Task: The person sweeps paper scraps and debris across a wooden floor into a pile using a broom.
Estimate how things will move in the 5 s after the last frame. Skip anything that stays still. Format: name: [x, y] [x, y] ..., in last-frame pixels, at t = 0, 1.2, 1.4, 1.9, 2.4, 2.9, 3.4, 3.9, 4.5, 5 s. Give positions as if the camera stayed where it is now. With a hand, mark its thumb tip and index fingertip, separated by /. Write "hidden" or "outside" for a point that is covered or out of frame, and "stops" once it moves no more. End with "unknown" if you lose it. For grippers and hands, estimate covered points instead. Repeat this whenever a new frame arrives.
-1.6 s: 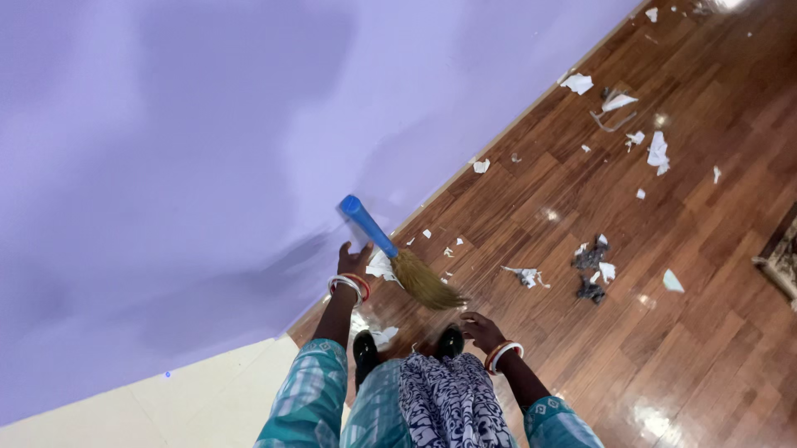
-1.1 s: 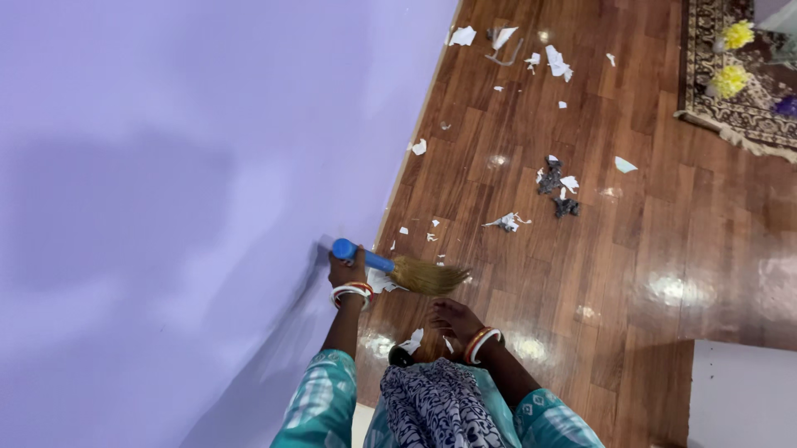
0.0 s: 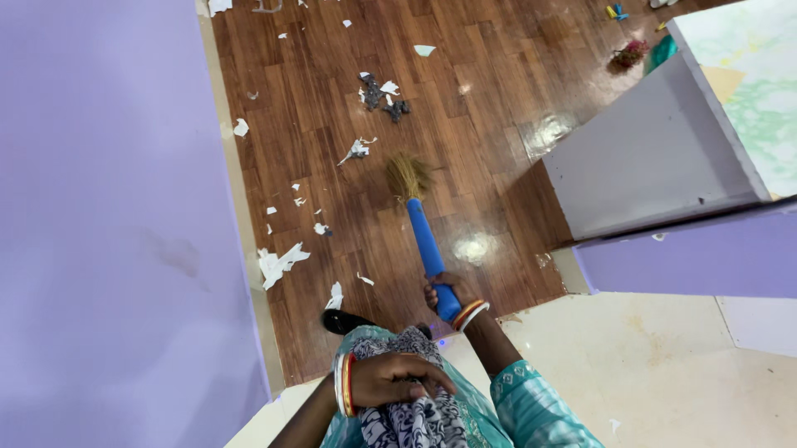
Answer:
grass broom with blue handle: [416, 212] [431, 181] [467, 167] [482, 185] [537, 109] [465, 89] [540, 53] [455, 6] [456, 8] outside
dark grey debris clump with paper bits: [381, 97] [381, 97] [381, 97] [381, 97] [381, 97] [422, 25] [381, 86] stops
pale green paper scrap: [425, 50] [425, 50] [425, 50] [425, 50] [425, 50] [425, 50] [425, 50] [433, 35] [435, 22] [436, 9]
left hand: [420, 381]/[441, 386] [466, 271]/[459, 288] [466, 254]/[459, 270] [485, 191]/[484, 207] [524, 146]/[528, 158] [546, 125]/[543, 138] [554, 39]/[553, 54] outside/[516, 8] outside outside
right hand: [435, 278]/[428, 277] [452, 226]/[443, 229] [481, 242]/[479, 244] [476, 231]/[480, 233] [562, 173]/[557, 167] [493, 122]/[490, 130] [555, 93]/[554, 101] [491, 40]/[489, 45] [494, 32]/[491, 36] outside

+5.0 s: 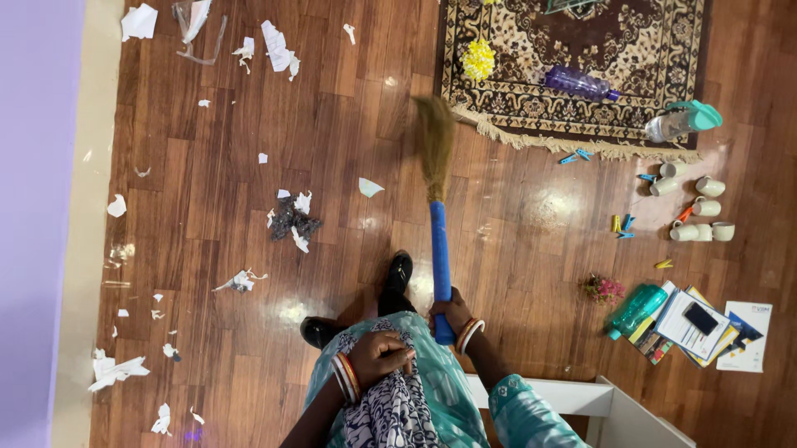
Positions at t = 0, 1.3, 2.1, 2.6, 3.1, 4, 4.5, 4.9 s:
grass broom with blue handle: [438, 213] [360, 228] [353, 162] [376, 232] [356, 173] [410, 123] [333, 157] [393, 355]
dark grey debris clump with paper bits: [293, 219] [293, 219] [293, 219] [291, 232] [282, 153] [307, 19] stops
left hand: [412, 353]/[407, 368] [414, 335]/[417, 342] [457, 254]/[462, 250] [476, 277]/[486, 278] [479, 224]/[488, 219] [496, 164]/[511, 164] [479, 207]/[493, 202] [455, 281]/[471, 275]
right hand: [433, 308]/[440, 294] [398, 283]/[400, 273] [410, 185]/[412, 191] [487, 254]/[477, 239] [399, 175]/[405, 181] [459, 116]/[461, 130] [422, 156]/[428, 161] [424, 294]/[435, 295]

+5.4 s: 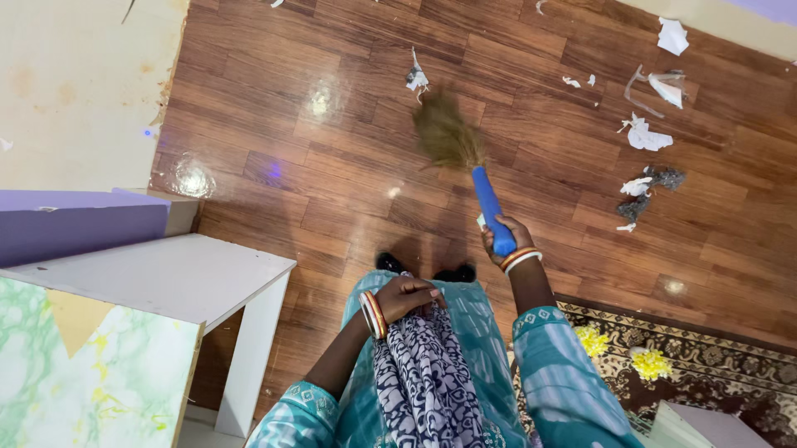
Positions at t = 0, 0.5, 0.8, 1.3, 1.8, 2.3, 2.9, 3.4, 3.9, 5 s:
grass broom with blue handle: [479, 174] [335, 224] [320, 218] [490, 113] [463, 100] [414, 152] [476, 79] [304, 196] [279, 91] [207, 29]
twisted white and grey paper scrap: [416, 77] [416, 77] [416, 77] [485, 72] [602, 173] stops
left hand: [436, 292]/[442, 304] [414, 272]/[427, 282] [394, 258]/[410, 264] [466, 192]/[475, 203] [471, 186]/[480, 195] [479, 197]/[488, 206] [482, 177]/[490, 186] [384, 166]/[397, 168] [311, 136]/[325, 138] [233, 86]/[251, 86]
right hand: [497, 214]/[483, 221] [422, 257]/[423, 260] [377, 237]/[380, 241] [507, 152]/[506, 164] [548, 182]/[539, 171] [479, 183]/[481, 193] [510, 157]/[510, 153] [377, 186]/[379, 183] [330, 141]/[337, 148] [262, 56]/[275, 65]

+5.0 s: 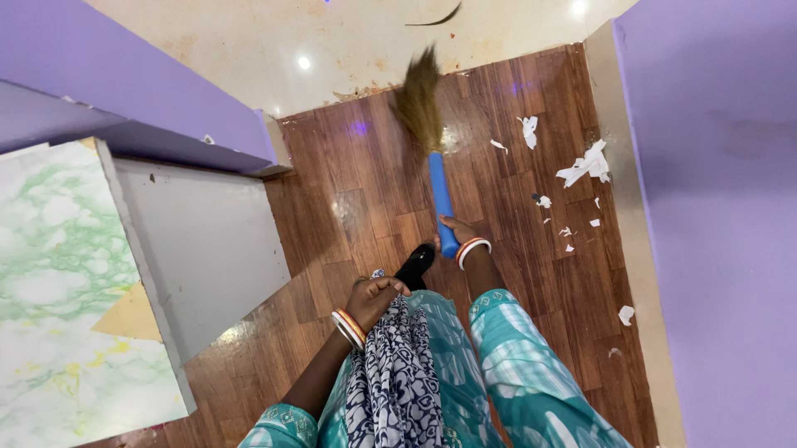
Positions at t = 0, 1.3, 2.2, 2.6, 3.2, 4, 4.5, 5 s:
grass broom with blue handle: [436, 159] [552, 220] [564, 334] [449, 218] [562, 321] [493, 341] [549, 282] [476, 152]
folded white paper piece: [529, 131] [611, 169] [599, 167] stops
small white and grey paper wad: [542, 200] [542, 234] [492, 368] stops
left hand: [398, 286]/[407, 294] [474, 263]/[475, 275] [443, 264]/[436, 275] [446, 297]/[441, 307] [461, 334]/[452, 345] [456, 355]/[443, 364] [465, 344]/[451, 353] [488, 243]/[476, 256]
right hand: [441, 216]/[440, 225] [492, 295]/[499, 288] [474, 382]/[477, 381] [415, 302]/[426, 300] [497, 333]/[498, 338] [490, 404]/[474, 390] [494, 347]/[497, 337] [464, 214]/[480, 199]

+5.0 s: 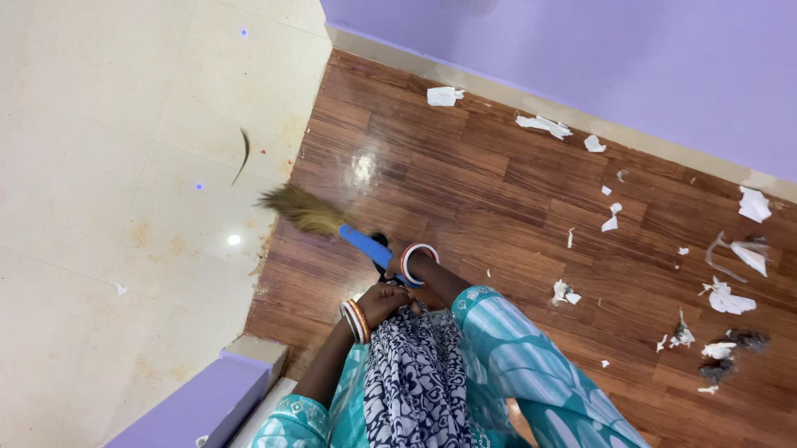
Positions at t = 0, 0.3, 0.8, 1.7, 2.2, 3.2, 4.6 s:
grass broom with blue handle: [345, 231] [364, 150] [476, 160] [547, 169] [553, 201] [622, 258] [638, 180]
folded white paper piece: [443, 96] [443, 96] [523, 128] [577, 227] [577, 227] [618, 223] [678, 246]
small rounded white paper scrap: [594, 143] [594, 143] [594, 143] [594, 143] [594, 143] [647, 213] hidden
left hand: [410, 296]/[416, 311] [373, 252]/[378, 269] [412, 232]/[410, 250] [442, 245]/[437, 264] [547, 249]/[533, 266] [573, 275]/[540, 269] [651, 167]/[625, 150]
right hand: [389, 275]/[388, 247] [384, 204]/[393, 198] [454, 214]/[456, 217] [528, 216]/[522, 218] [554, 255]/[544, 252] [582, 277]/[575, 280] [585, 197]/[572, 201]

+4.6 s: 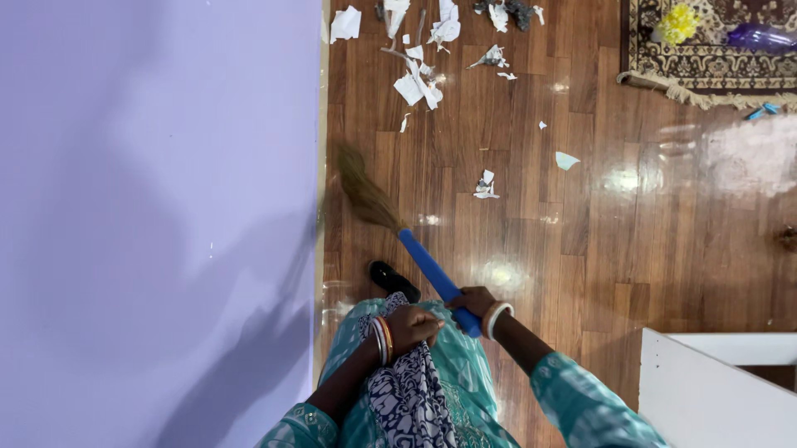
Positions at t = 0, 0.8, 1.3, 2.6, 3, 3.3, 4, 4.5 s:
grass broom with blue handle: [407, 238] [476, 265] [479, 373] [506, 173] [617, 176] [599, 200] [664, 140] [622, 125]
small white and grey paper wad: [486, 185] [486, 185] [486, 185] hidden [523, 63] [496, 76] stops
left hand: [442, 323]/[428, 344] [445, 434]/[424, 443] outside [495, 307]/[477, 322] [580, 276]/[560, 291] [605, 250]/[585, 266] [643, 194]/[625, 209] [628, 148]/[611, 165]
right hand: [448, 301]/[449, 300] [464, 389]/[466, 380] outside [500, 249]/[504, 246] [617, 292]/[610, 283] [595, 273]/[596, 270] [662, 249]/[657, 242] [613, 194]/[615, 190]

